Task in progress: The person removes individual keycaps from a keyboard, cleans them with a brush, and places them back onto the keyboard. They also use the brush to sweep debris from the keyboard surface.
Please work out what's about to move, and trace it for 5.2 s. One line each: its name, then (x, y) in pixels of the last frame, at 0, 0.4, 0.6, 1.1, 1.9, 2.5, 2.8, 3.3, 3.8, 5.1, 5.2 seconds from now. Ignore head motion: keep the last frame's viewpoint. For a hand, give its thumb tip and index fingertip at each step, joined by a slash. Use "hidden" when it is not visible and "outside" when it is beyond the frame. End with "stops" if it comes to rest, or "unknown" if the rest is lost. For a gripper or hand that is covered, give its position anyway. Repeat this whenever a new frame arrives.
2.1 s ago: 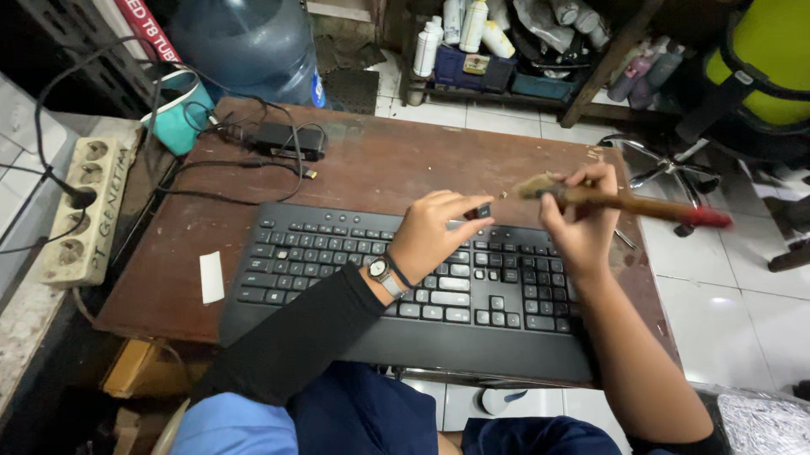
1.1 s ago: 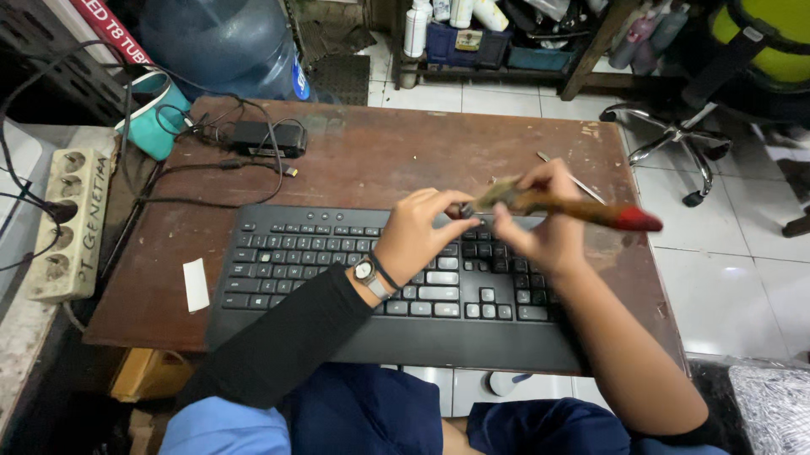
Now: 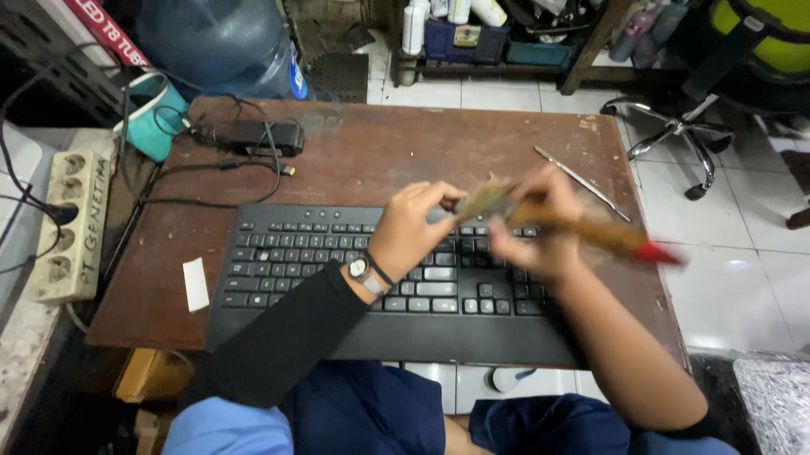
wooden paintbrush with red tip: (563, 224) (546, 234) (546, 214) (554, 216) (556, 188) (561, 192) stops
black keycap: (449, 205) (454, 203) (461, 206) (444, 221) (460, 219) (473, 219) (483, 216) (485, 252) (481, 252) (484, 261) (484, 261)
left hand: (467, 221)/(465, 199) (464, 218)/(469, 200) (462, 213)/(467, 195) (473, 221)/(477, 202) (473, 232)/(479, 212) (467, 231)/(473, 209) (462, 230)/(472, 214) (459, 226)/(467, 215) (469, 246)/(473, 240) (470, 206)/(473, 184) (472, 206)/(476, 186)
right hand: (490, 221)/(517, 199) (481, 229)/(506, 220) (495, 203)/(523, 188) (476, 234)/(501, 203) (559, 204)/(570, 188) (480, 230)/(477, 214) (500, 241)/(492, 222) (496, 270)/(493, 253) (493, 272)/(492, 259) (561, 209)/(582, 202) (561, 209)/(582, 201)

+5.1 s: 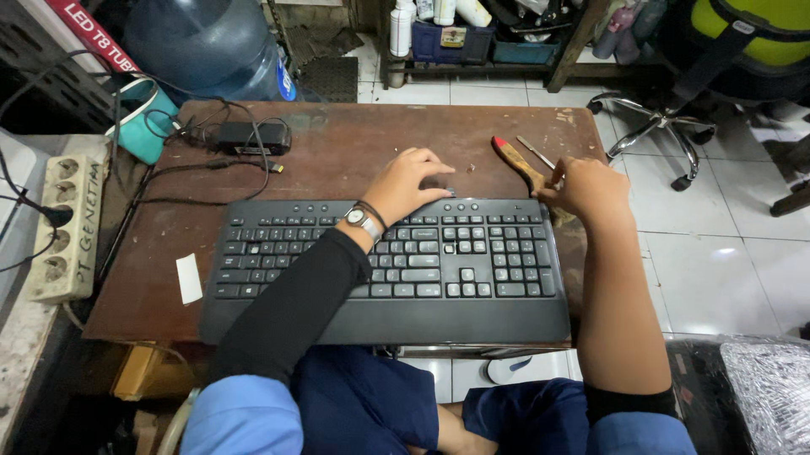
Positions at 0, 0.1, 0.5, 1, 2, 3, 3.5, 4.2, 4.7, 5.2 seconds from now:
wooden paintbrush with red tip: (535, 181) (535, 180) (540, 174) (485, 183) (539, 149) (518, 204) (508, 186) (508, 198) (528, 188) (497, 226)
black keycap: (445, 180) (445, 179) (450, 179) (460, 200) (450, 177) (425, 185) (436, 173) (418, 180) (439, 174) (414, 182)
left hand: (448, 195)/(450, 174) (451, 195)/(454, 175) (450, 186)/(451, 177) (459, 218)/(457, 210) (454, 189)/(451, 165) (440, 190)/(446, 168) (437, 180)/(441, 160) (437, 183)/(438, 165) stops
right hand: (537, 194)/(557, 187) (537, 194)/(557, 186) (531, 193)/(552, 182) (459, 214)/(467, 195) (510, 151)/(487, 154) (465, 204)/(465, 182) (480, 172)/(482, 171) (463, 189)/(468, 181) (489, 177)/(496, 163) (451, 206)/(459, 203)

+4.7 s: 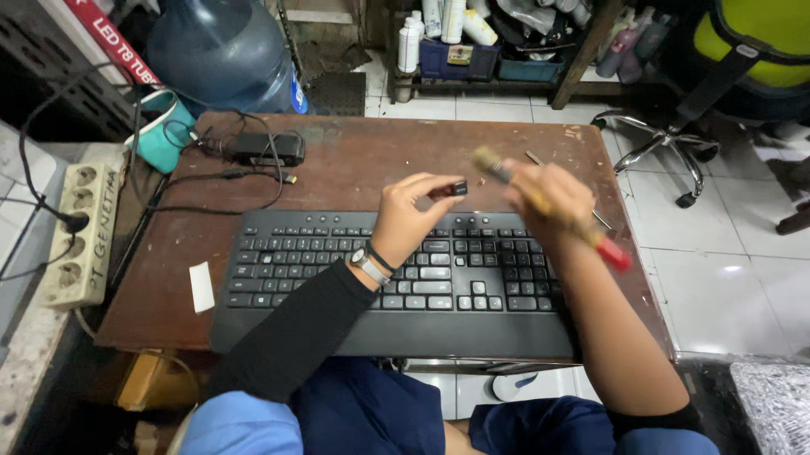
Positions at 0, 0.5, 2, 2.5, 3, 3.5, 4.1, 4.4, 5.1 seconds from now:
wooden paintbrush with red tip: (547, 205) (516, 240) (559, 173) (558, 167) (544, 195) stops
black keycap: (458, 188) (433, 196) (464, 192) (475, 243) (466, 222) (469, 228) (455, 252) (457, 253) (463, 254)
left hand: (459, 198)/(462, 176) (458, 202)/(457, 176) (464, 202)/(464, 182) (470, 254)/(475, 235) (461, 232)/(462, 217) (463, 242)/(466, 227) (456, 266)/(455, 253) (454, 266)/(452, 255) (457, 261)/(456, 261)
right hand: (508, 192)/(515, 179) (472, 220)/(479, 216) (513, 166)/(522, 160) (557, 170)/(571, 169) (512, 187)/(510, 177) (475, 241)/(476, 230) (473, 267)/(474, 253) (471, 267)/(471, 254) (471, 266)/(478, 258)

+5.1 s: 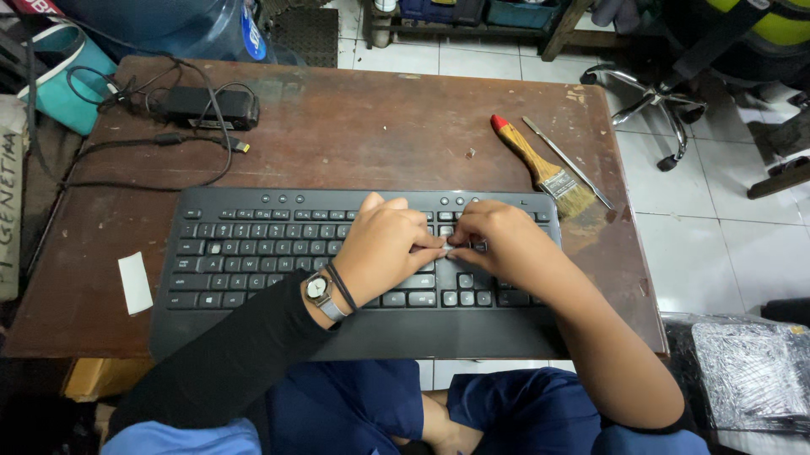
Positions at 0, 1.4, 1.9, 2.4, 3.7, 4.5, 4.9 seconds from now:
thin metal prying tool: (568, 163) (568, 158) (522, 284) (448, 290) (534, 297) (502, 297) (503, 290)
black keycap: hidden (469, 290) hidden hidden hidden (463, 282) (467, 273)
left hand: (439, 251)/(438, 250) (423, 191)/(437, 166) (435, 275)/(464, 274) (437, 273)/(469, 283) (464, 291)/(465, 278) (467, 292)/(468, 276) (469, 280)/(467, 271)
right hand: (456, 254)/(463, 246) (584, 165)/(591, 162) (549, 292)/(555, 279) (520, 278)/(521, 297) (509, 278)/(538, 280) (505, 279)/(536, 281) (503, 272)/(532, 281)

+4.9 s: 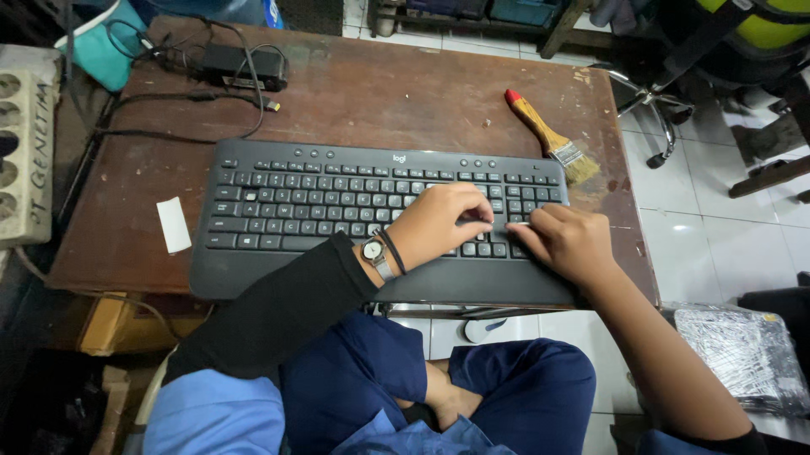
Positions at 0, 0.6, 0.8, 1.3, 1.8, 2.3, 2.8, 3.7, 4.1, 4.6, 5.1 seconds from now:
thin metal prying tool: (525, 226) (597, 139) (597, 135) (595, 139) (615, 166) (607, 237) (600, 238) (552, 206) (549, 193) (544, 87) (496, 103)
black keycap: (487, 221) (475, 154) (472, 136) (465, 100) stops
black keycap: (500, 250) (500, 250) (500, 250) (500, 250) (500, 250) (500, 250) (500, 251) (504, 196) (496, 176) (500, 106) (473, 115)
left hand: (488, 229)/(487, 220) (479, 99)/(479, 92) (470, 104)/(471, 95) (468, 99)/(470, 94) (509, 157)/(510, 160) (479, 241)/(503, 252) (498, 257)/(500, 245) (506, 205)/(516, 185) (488, 188)/(501, 129) (451, 107)/(435, 51) (437, 105)/(434, 66)
right hand: (516, 227)/(542, 235) (568, 121)/(583, 140) (570, 118)/(581, 141) (568, 124)/(575, 144) (569, 161)/(586, 169) (527, 249)/(564, 254) (542, 246)/(562, 246) (531, 228)/(541, 208) (505, 190)/(502, 171) (505, 115)/(505, 96) (482, 122)/(483, 110)

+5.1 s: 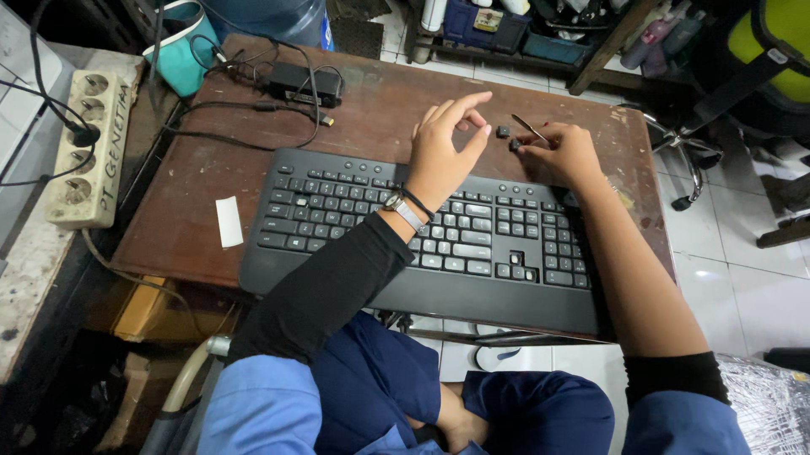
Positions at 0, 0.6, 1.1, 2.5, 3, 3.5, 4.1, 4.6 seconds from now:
thin metal prying tool: (537, 134) (551, 130) (629, 279) (566, 209) (548, 150) (524, 136) (523, 136) (567, 237)
black keycap: (518, 273) (518, 273) (518, 273) (525, 204) (512, 156) (502, 137) stops
left hand: (489, 133)/(491, 97) (509, 159)/(523, 136) (517, 263)/(521, 269) (526, 216)/(542, 166) (504, 168)/(506, 122) (485, 137)/(472, 83) (491, 146)/(493, 115) (499, 244)/(509, 258)
right hand: (522, 151)/(523, 140) (553, 134)/(554, 133) (564, 277)/(592, 282) (542, 216)/(542, 201) (520, 166)/(527, 149) (511, 149)/(517, 136) (507, 147)/(513, 132) (549, 241)/(560, 237)

